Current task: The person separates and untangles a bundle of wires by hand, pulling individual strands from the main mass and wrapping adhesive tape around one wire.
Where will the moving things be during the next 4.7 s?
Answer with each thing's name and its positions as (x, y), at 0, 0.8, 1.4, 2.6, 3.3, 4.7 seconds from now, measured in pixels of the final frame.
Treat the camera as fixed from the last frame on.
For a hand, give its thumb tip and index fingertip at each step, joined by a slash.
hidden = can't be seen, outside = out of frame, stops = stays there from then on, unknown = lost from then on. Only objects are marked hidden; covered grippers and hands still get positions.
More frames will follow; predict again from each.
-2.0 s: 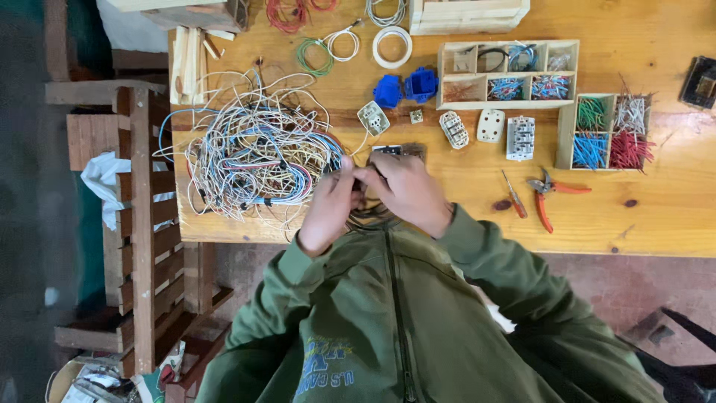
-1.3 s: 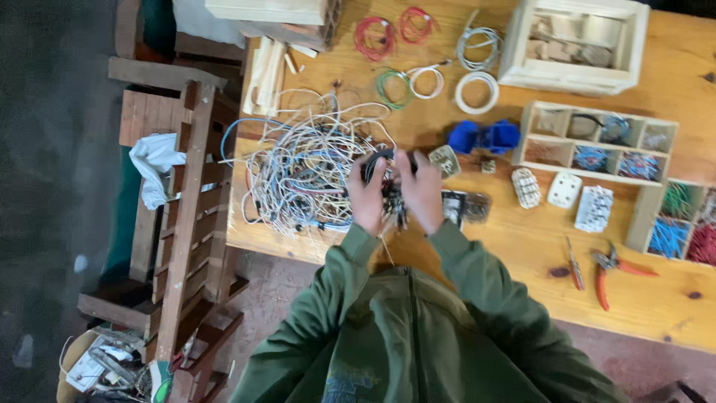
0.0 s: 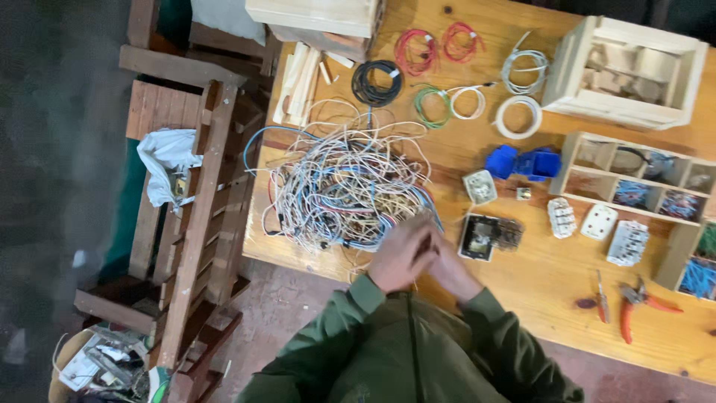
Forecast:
short blue wire: (266, 129) (266, 129) (264, 130) (374, 202) (455, 319) hidden
left hand: (436, 248)/(436, 223) (365, 266)/(359, 244) (253, 154)/(247, 150) (327, 276)/(353, 258) (457, 317)/(456, 339) (522, 303)/(535, 308)
right hand: (433, 213)/(415, 223) (457, 282)/(405, 278) (272, 165)/(272, 165) (453, 221)/(443, 206) (490, 328)/(485, 315) (519, 327)/(549, 297)

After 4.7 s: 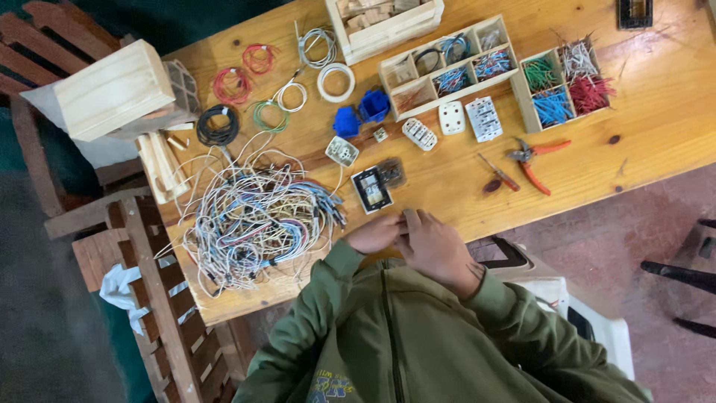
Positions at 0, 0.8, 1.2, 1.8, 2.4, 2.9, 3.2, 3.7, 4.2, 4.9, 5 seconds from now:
short blue wire: hidden (470, 27) (457, 24) (474, 49) (410, 120) (405, 197) (404, 241) (447, 191) (478, 120) (466, 42) (468, 37)
left hand: (407, 228)/(422, 225) (454, 28)/(467, 35) (447, 34)/(446, 22) (448, 65)/(460, 74) (399, 137)/(407, 145) (404, 203)/(405, 204) (410, 224)/(418, 236) (446, 197)/(457, 187) (474, 114)/(480, 113) (456, 68)/(458, 52) (460, 48)/(462, 38)
right hand: (399, 247)/(406, 210) (466, 39)/(470, 31) (464, 27)/(465, 27) (471, 72)/(473, 58) (456, 111)/(449, 116) (416, 216)/(417, 219) (407, 234)/(415, 229) (438, 192)/(442, 184) (483, 98)/(486, 99) (484, 54)/(472, 48) (485, 38)/(479, 37)

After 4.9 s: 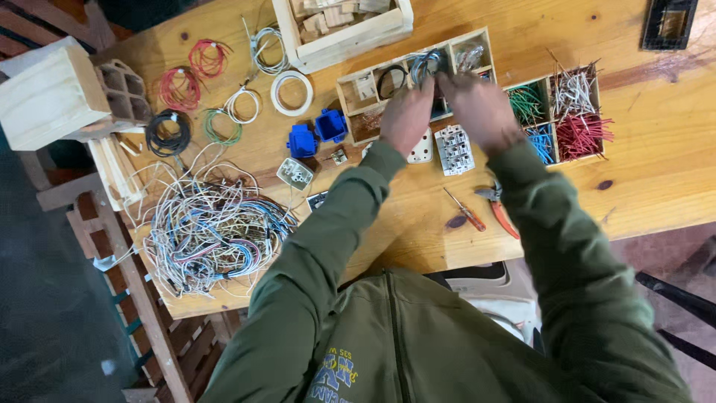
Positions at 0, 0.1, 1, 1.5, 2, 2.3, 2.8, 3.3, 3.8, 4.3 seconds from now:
left hand: (420, 97)/(424, 77) (426, 72)/(430, 60) (415, 74)/(416, 79) (416, 67)/(422, 66) (418, 65)/(422, 59) (412, 69)/(418, 64) (426, 67)/(413, 79) (386, 224)/(400, 232) (220, 282)/(244, 264) (217, 294)/(219, 290)
right hand: (450, 88)/(437, 78) (456, 63)/(449, 62) (452, 71)/(453, 73) (442, 58)/(435, 48) (437, 60)/(437, 60) (445, 63)/(443, 67) (434, 78)/(434, 83) (370, 198)/(387, 189) (266, 270)/(257, 252) (236, 274)/(236, 271)

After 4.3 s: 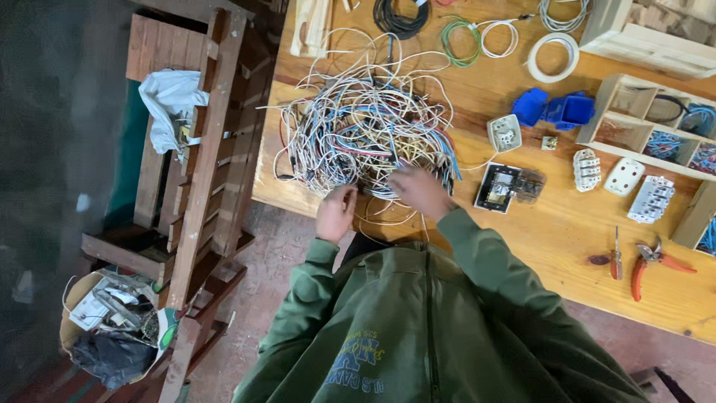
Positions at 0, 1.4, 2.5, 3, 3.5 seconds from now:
white cable with black tape: hidden (379, 177) (393, 159) (422, 124) (398, 126)
left hand: (356, 193)/(358, 190) (326, 179)/(329, 177) (288, 157)/(293, 149) (313, 163)/(295, 120) (324, 119)/(329, 133)
right hand: (391, 185)/(391, 182) (369, 191)/(373, 167) (583, 118)/(550, 79) (509, 111)/(475, 90) (553, 139)/(529, 131)

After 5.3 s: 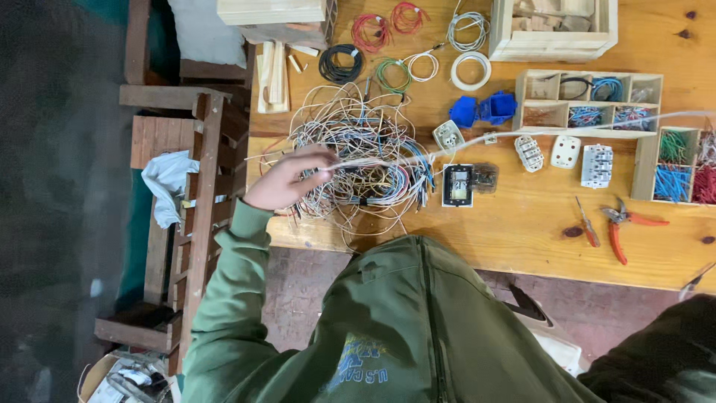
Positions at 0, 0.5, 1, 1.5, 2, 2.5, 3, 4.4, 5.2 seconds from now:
white cable with black tape: (470, 142) (418, 199) (479, 156) (484, 173) (408, 196) (421, 242) (417, 218) (404, 209) (410, 220)
left hand: (333, 179)/(333, 184) (409, 191)/(430, 178) (389, 216)/(393, 225) (335, 217)/(350, 221) (342, 212)/(359, 180) (416, 216)/(429, 221) (401, 217)/(404, 233) (384, 221)/(380, 225) (393, 221)/(393, 246)
right hand: (648, 243)/(666, 195) (421, 208)/(424, 183) (554, 158)/(535, 153) (534, 165)/(542, 182) (480, 204)/(461, 196) (439, 248)/(424, 263) (443, 240)/(436, 218) (447, 191)/(449, 188) (437, 206)/(446, 197)

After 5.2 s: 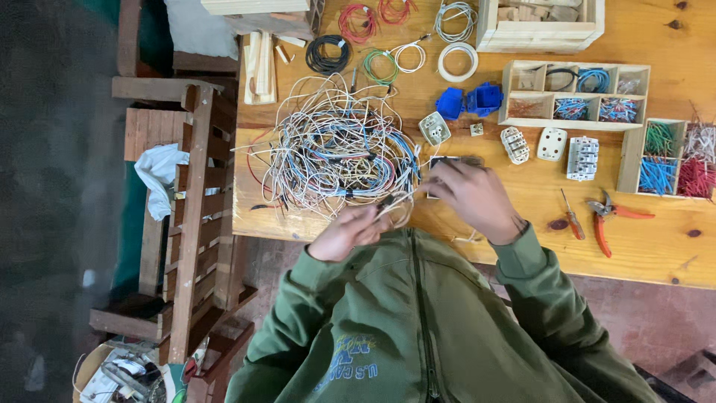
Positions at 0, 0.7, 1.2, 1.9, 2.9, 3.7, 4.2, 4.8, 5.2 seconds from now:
white cable with black tape: (395, 205) (379, 194) (373, 206) (389, 218) (290, 289) (239, 265) (188, 181) (275, 195) (301, 230)
thin white wire: hidden hidden hidden hidden (298, 216) (251, 112) (297, 93) (299, 218) (306, 217)
left hand: (377, 206)/(378, 231) (385, 206)/(385, 201) (344, 198)/(349, 212) (394, 233)/(389, 224) (288, 292)/(298, 300) (237, 267)/(248, 285) (197, 203)/(218, 212) (269, 202)/(281, 220) (296, 220)/(306, 238)
right hand: (421, 191)/(431, 182) (400, 222)/(398, 209) (428, 174)/(434, 159) (398, 252)/(406, 249) (306, 229)/(302, 222) (258, 114)/(249, 120) (345, 23)/(324, 9) (314, 214)/(309, 209) (318, 234)/(313, 225)

